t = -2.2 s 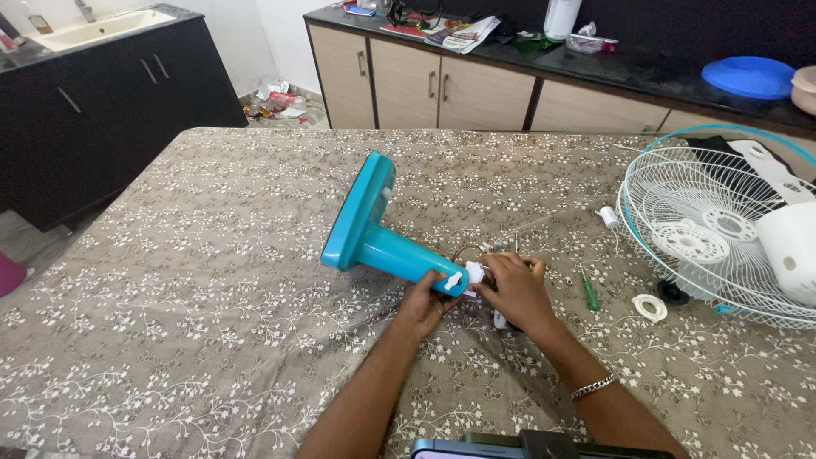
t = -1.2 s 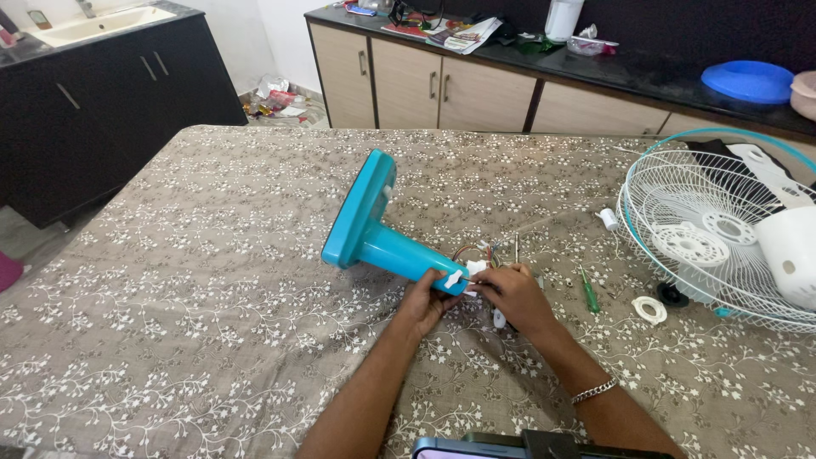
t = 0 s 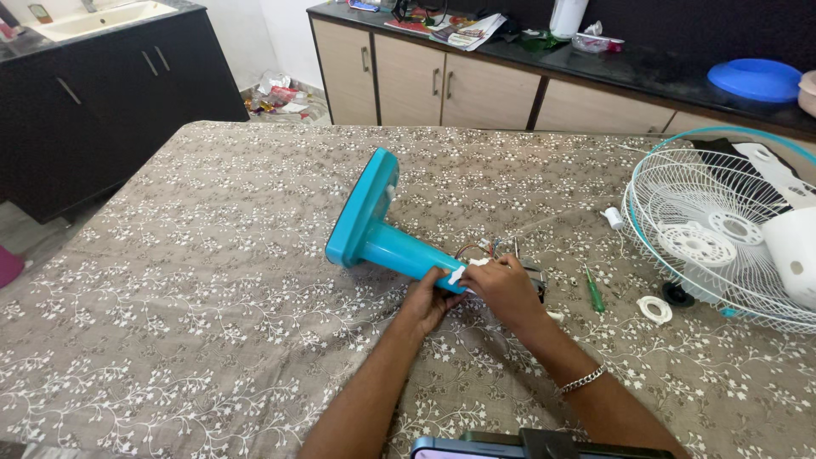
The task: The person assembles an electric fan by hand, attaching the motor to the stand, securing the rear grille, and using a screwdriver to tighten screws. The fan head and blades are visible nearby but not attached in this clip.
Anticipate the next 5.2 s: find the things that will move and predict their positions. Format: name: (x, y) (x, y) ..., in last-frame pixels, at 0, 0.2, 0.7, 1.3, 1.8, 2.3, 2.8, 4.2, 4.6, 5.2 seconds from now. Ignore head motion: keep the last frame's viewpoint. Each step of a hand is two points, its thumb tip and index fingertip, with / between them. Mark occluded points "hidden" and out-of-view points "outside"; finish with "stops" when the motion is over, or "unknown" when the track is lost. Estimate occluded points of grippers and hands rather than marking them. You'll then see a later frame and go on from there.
teal fan stand: (384, 236) (384, 236) (384, 236) (389, 235) (412, 197) (381, 191) (366, 267) (356, 246) (355, 244) (355, 239)
grey and black fan motor: (523, 288) (523, 288) (523, 288) (533, 290) (506, 305) (479, 320) (508, 317) (501, 305) stops
left hand: (443, 269)/(452, 268) (443, 270)/(450, 268) (443, 268)/(449, 266) (455, 276)/(450, 263) (473, 254)/(437, 221) (458, 244)/(449, 223) (472, 279)/(472, 264) (441, 254)/(447, 264) stops
right hand: (461, 286)/(469, 277) (462, 286)/(470, 278) (477, 309)/(465, 273) (476, 287)/(481, 262) (486, 275)/(500, 246) (483, 267)/(474, 255) (480, 271)/(468, 267) (490, 319)/(512, 258) (494, 335)/(499, 285) (505, 330)/(502, 285)

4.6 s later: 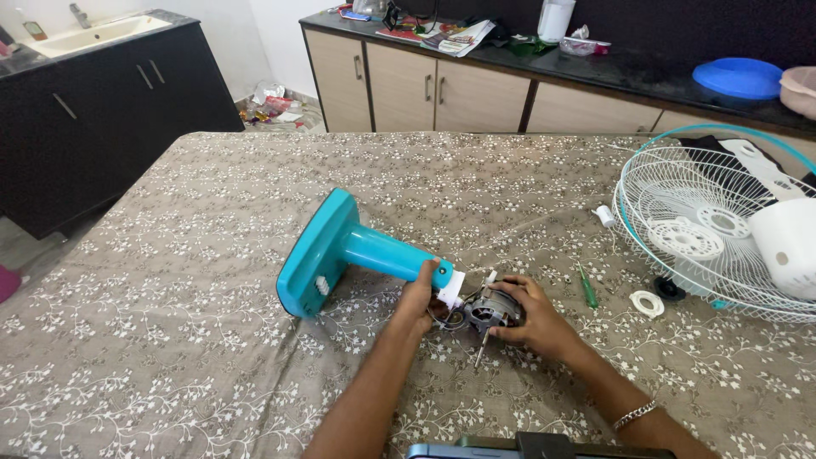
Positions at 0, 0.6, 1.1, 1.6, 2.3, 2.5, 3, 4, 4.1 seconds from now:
teal fan stand: (351, 249) (351, 243) (361, 229) stops
small metal nut: hidden hidden hidden (516, 265) (448, 270) stops
right hand: (489, 335)/(494, 286) (501, 330)/(497, 286) (575, 291)/(563, 279) (521, 269)/(519, 264) (452, 275)/(451, 265) (448, 279)/(449, 270) (448, 283)/(450, 272) (445, 284)/(451, 263) (446, 283)/(446, 265)

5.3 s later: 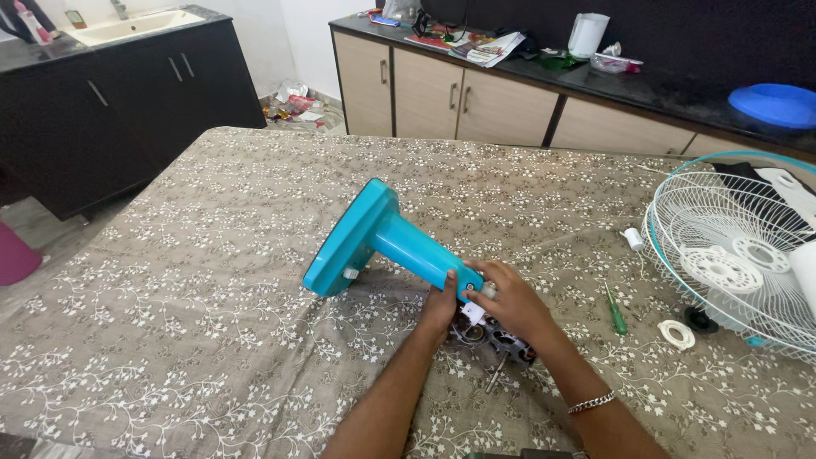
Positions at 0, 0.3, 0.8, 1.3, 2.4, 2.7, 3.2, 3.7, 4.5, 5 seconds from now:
left hand: (450, 270)/(455, 271) (448, 269)/(456, 270) (448, 269)/(459, 269) (448, 269)/(453, 270) (456, 270)/(468, 274) (456, 270)/(467, 273) (451, 268)/(466, 269) (450, 266)/(458, 273) (466, 273)/(464, 278) (474, 279)/(464, 279)
right hand: (463, 295)/(469, 262) (465, 293)/(467, 260) (464, 293)/(470, 260) (465, 296)/(472, 259) (462, 289)/(472, 257) (465, 295)/(463, 256) (462, 290)/(462, 256) (515, 257)/(517, 261) (515, 309)/(521, 304) (516, 319)/(527, 324)

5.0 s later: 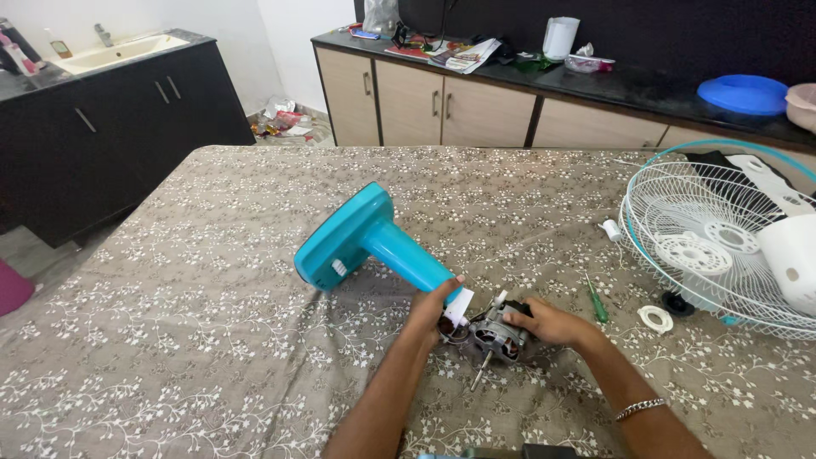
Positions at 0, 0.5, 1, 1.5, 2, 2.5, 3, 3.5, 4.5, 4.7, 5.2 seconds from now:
teal fan stand: (372, 240) (378, 236) (380, 234) (380, 234) (370, 237) (365, 237) (371, 258) (372, 272) stops
grey and black fan motor: (501, 333) (496, 330) (498, 331) (499, 333) (500, 340) (511, 304) (524, 281) (517, 301) (518, 327) (514, 315) (514, 315)
left hand: (460, 280)/(452, 280) (461, 277)/(452, 279) (461, 277)/(451, 279) (461, 277)/(453, 283) (454, 275)/(444, 276) (440, 254)/(440, 256) (458, 279)/(447, 264) (436, 277)/(441, 275) (442, 275)/(441, 273) (443, 275)/(438, 271) (449, 275)/(447, 274)
right hand: (505, 316)/(518, 320) (503, 315)/(515, 317) (502, 315)/(517, 319) (502, 317)/(520, 310) (508, 324)/(514, 311) (512, 305)/(520, 267) (517, 307)/(524, 273) (507, 326)/(512, 309) (514, 313)/(520, 306) (524, 303)/(531, 296) (534, 287)/(536, 270)

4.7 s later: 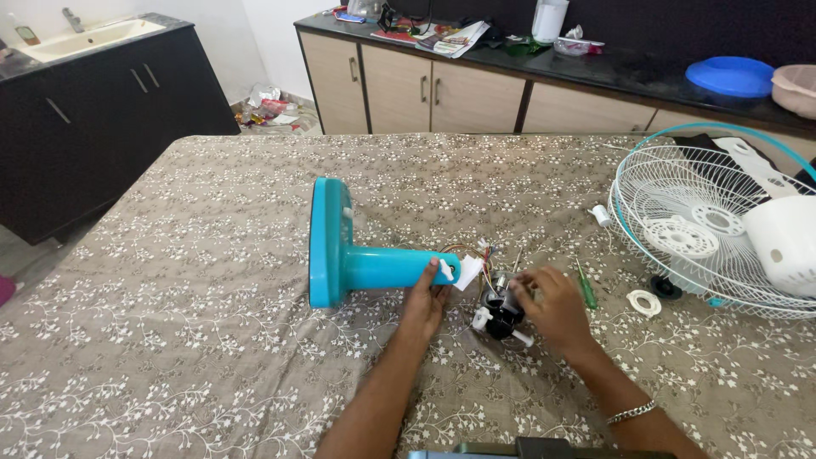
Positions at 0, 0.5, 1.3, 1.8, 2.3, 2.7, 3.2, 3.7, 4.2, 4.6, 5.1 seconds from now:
teal fan stand: (361, 263) (361, 260) (358, 240) stops
left hand: (434, 263)/(429, 259) (439, 263)/(437, 261) (433, 266)/(433, 267) (423, 263)/(427, 269) (409, 263)/(413, 265) (416, 264)/(422, 268) (416, 264)/(416, 265) (415, 264)/(418, 264) stops
right hand: (514, 290)/(521, 283) (524, 274)/(527, 257) (435, 290)/(445, 265) (435, 279)/(444, 267) (443, 285)/(445, 268) (435, 278)/(431, 266) (536, 289)/(542, 289) (539, 333)/(531, 327) (531, 325)/(527, 339) (527, 330)/(526, 313) (533, 325)/(528, 326)

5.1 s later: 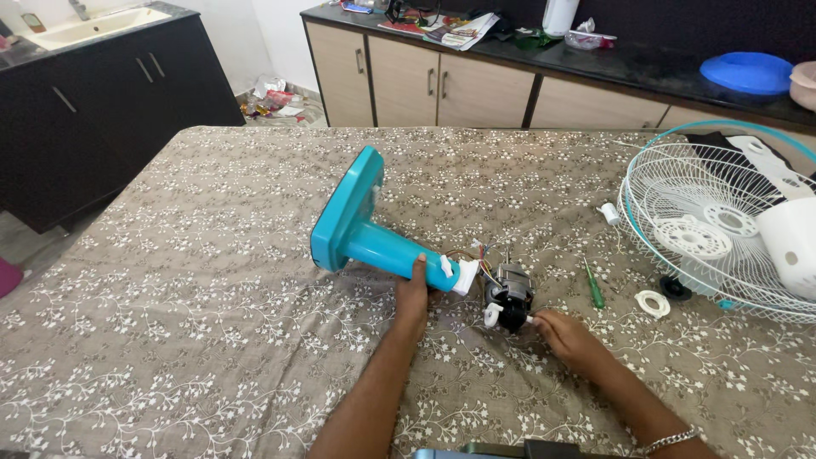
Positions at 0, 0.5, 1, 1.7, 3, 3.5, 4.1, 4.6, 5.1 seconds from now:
left hand: (420, 258)/(426, 262) (419, 258)/(425, 259) (417, 257)/(426, 262) (425, 261)/(428, 261) (433, 266)/(444, 269) stops
right hand: (538, 323)/(532, 324) (537, 324)/(531, 331) (532, 326)/(525, 334) (541, 328)/(541, 318) (446, 284)/(447, 269) (449, 292)/(452, 261) (456, 277)/(444, 257) (462, 280)/(453, 264) (459, 278)/(450, 263)

